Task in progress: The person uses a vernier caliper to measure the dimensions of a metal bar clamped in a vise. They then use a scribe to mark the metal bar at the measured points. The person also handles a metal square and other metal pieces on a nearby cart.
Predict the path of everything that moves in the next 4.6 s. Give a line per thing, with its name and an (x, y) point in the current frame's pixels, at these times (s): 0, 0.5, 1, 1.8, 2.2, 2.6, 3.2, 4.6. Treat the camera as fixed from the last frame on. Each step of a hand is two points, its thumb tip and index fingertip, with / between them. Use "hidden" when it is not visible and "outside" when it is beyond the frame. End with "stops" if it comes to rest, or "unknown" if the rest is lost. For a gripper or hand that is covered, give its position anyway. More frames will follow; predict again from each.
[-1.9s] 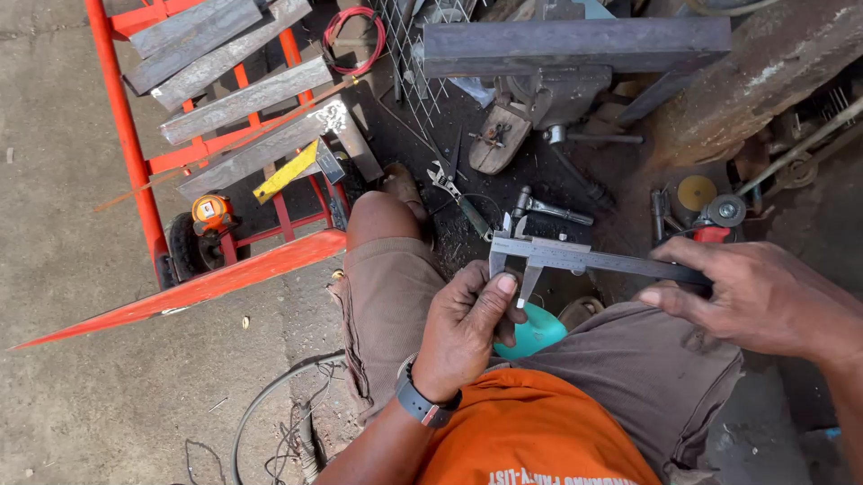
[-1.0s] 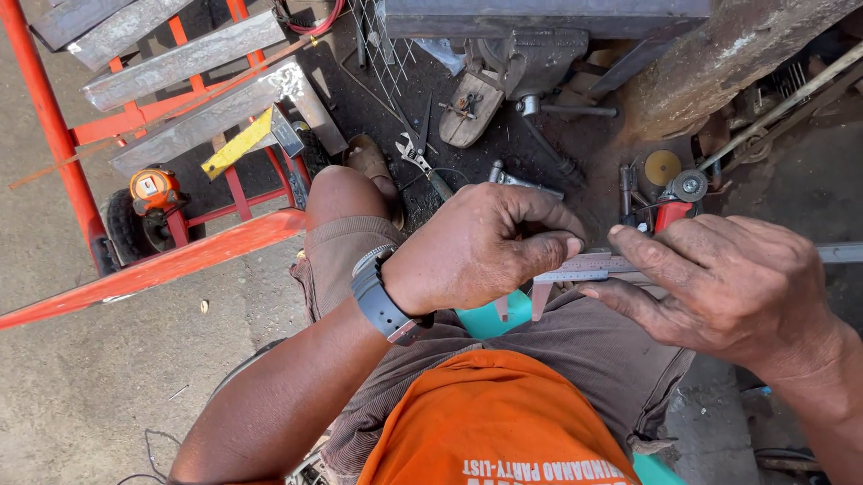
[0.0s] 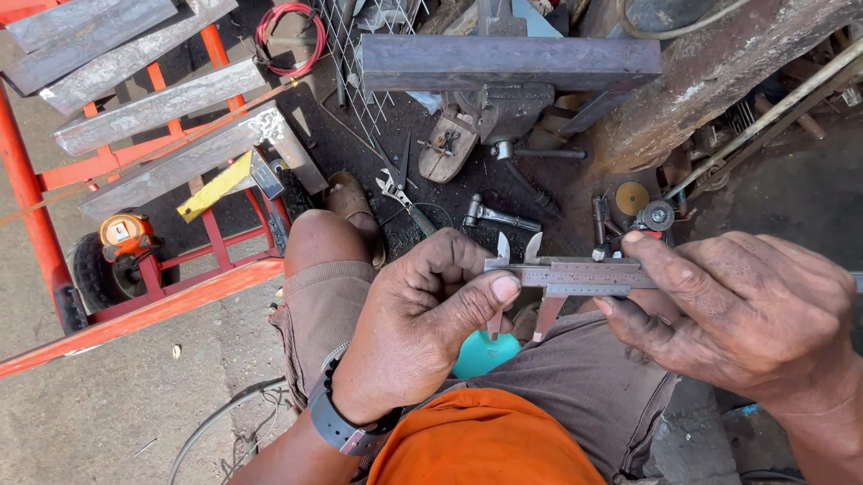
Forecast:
left hand: (513, 286)/(496, 293) (498, 285)/(487, 288) (542, 297)/(520, 248) (549, 290)/(516, 259) (550, 287)/(514, 258) (545, 279)/(513, 256) stops
right hand: (601, 298)/(634, 242) (621, 301)/(653, 230) (614, 300)/(645, 243) (618, 295)/(646, 238) (621, 293)/(651, 241) (613, 288)/(642, 243) stops

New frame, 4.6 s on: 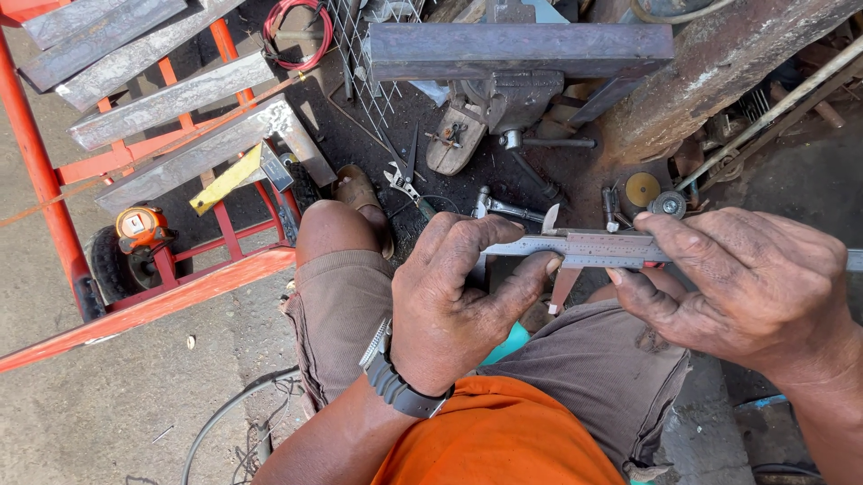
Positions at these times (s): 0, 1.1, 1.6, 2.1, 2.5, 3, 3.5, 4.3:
steel vernier caliper: (647, 249) (575, 281) (546, 190) (423, 167) (406, 133) (441, 148) (390, 155) (353, 138)
left hand: (549, 262)/(517, 236) (537, 274)/(534, 270) (436, 203)/(443, 213) (432, 149)/(444, 145) (394, 127)/(409, 123) (363, 132)/(380, 126) (371, 137)/(400, 132) (328, 104)/(340, 109)
right hand: (618, 272)/(650, 221) (559, 297)/(577, 261) (550, 206)/(568, 168) (423, 153)/(424, 146) (281, 154)/(276, 146) (279, 162)/(278, 156) (621, 228)/(626, 223) (682, 268)/(678, 273)

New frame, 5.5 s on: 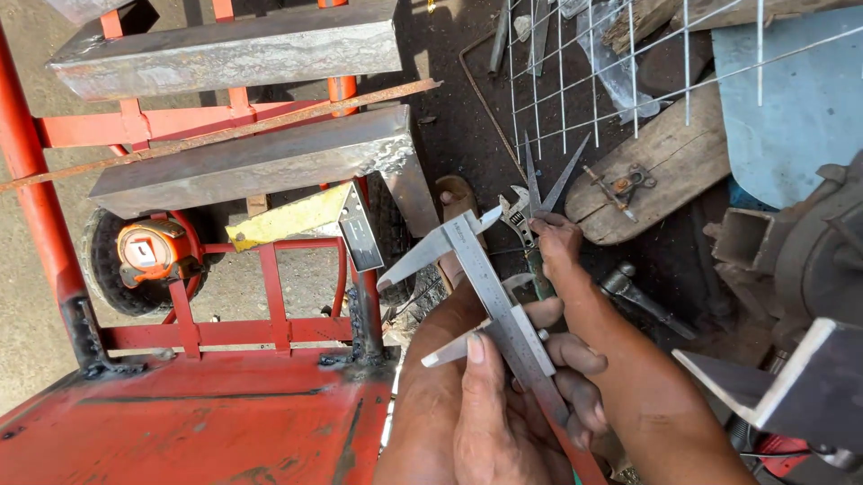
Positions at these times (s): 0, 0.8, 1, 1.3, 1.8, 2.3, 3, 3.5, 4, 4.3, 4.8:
steel vernier caliper: (519, 344) hidden hidden hidden (508, 300) (547, 272) (541, 263) (538, 257) (523, 244) (523, 241) (518, 233)
metal divider scribe: (545, 195) outside outside outside outside outside hidden hidden hidden hidden hidden
right hand: (530, 221)/(533, 214) outside outside outside outside outside outside outside outside outside outside

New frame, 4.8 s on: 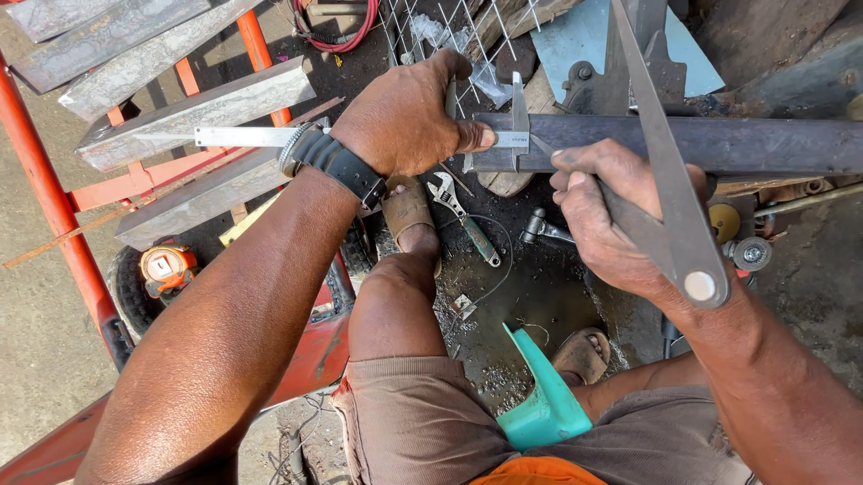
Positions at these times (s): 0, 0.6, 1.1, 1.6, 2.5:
steel vernier caliper: (371, 139) (370, 140) (367, 141) (368, 138) (201, 358)
metal divider scribe: (657, 202) (657, 205) (652, 214) (626, 295) (857, 455)
left hand: (485, 141)/(462, 76) (489, 143)/(463, 74) (487, 144)/(461, 74) (488, 141)/(461, 73) (324, 304)/(230, 218)
right hand: (579, 171)/(560, 156) (582, 171)/(560, 155) (581, 175)/(558, 161) (568, 274)/(550, 263) (840, 427)/(834, 398)

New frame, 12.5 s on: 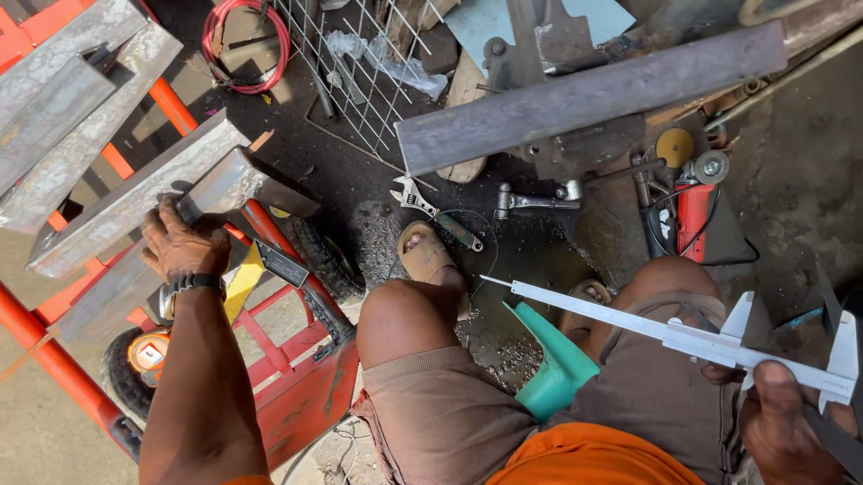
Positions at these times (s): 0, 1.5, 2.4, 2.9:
steel vernier caliper: (681, 337) (672, 348) (815, 478) (682, 405)
metal divider scribe: (833, 391) (841, 424) outside (814, 462)
L-shaped welded angle iron: (202, 209) (204, 311) stops
left hand: (222, 227)/(167, 201) (604, 412)/(606, 365) outside/(716, 464) (711, 429)/(709, 398)
right hand: (736, 391)/(765, 413) (781, 388)/(723, 383) outside (725, 436)/(710, 400)

